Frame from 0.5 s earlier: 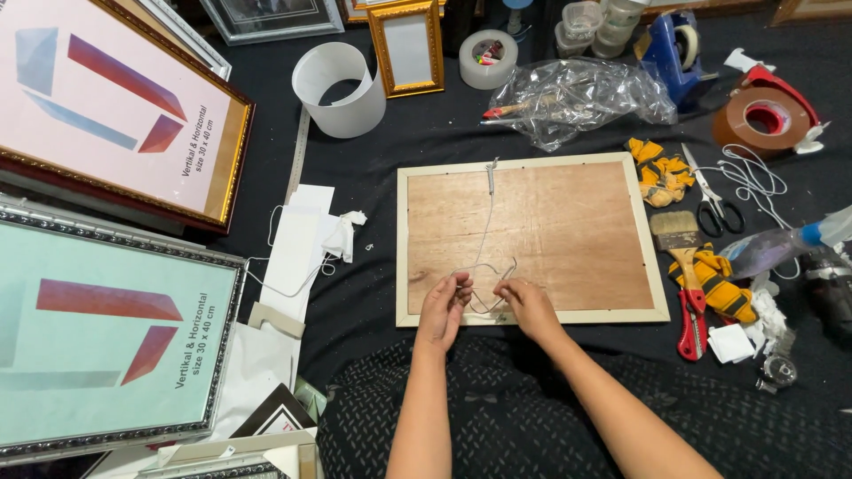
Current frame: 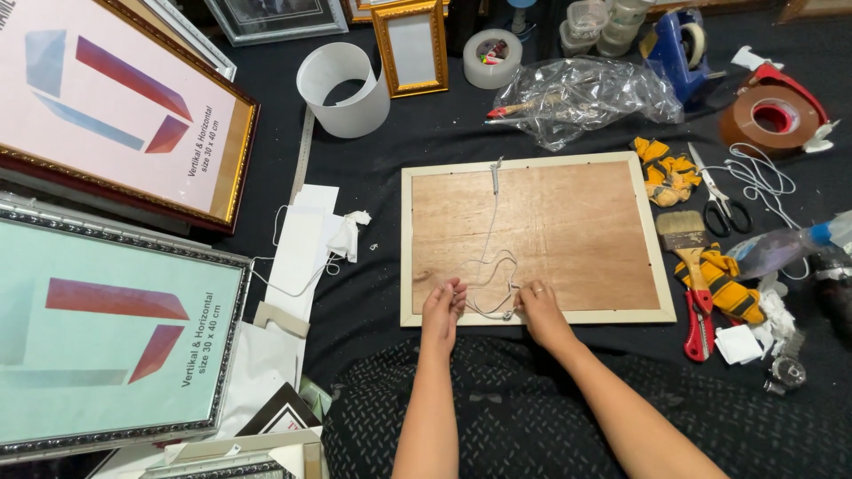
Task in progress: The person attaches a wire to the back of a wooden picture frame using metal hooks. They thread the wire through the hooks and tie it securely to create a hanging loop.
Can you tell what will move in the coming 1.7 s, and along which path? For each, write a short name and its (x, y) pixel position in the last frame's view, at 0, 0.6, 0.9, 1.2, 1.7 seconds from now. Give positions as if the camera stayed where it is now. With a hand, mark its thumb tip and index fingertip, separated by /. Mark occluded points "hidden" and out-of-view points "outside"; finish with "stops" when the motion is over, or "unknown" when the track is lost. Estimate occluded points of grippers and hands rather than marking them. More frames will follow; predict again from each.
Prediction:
white hanging cord: (490, 270) (489, 267) (481, 262) (456, 273) (453, 261)
left hand: (449, 283)/(457, 279) (454, 286)/(465, 285) (431, 282)/(443, 278) (371, 283)/(381, 276) (428, 295)/(393, 280)
right hand: (516, 305)/(518, 303) (564, 291)/(567, 294) (548, 305)/(558, 309) (534, 301)/(544, 302) (470, 307)/(465, 290)

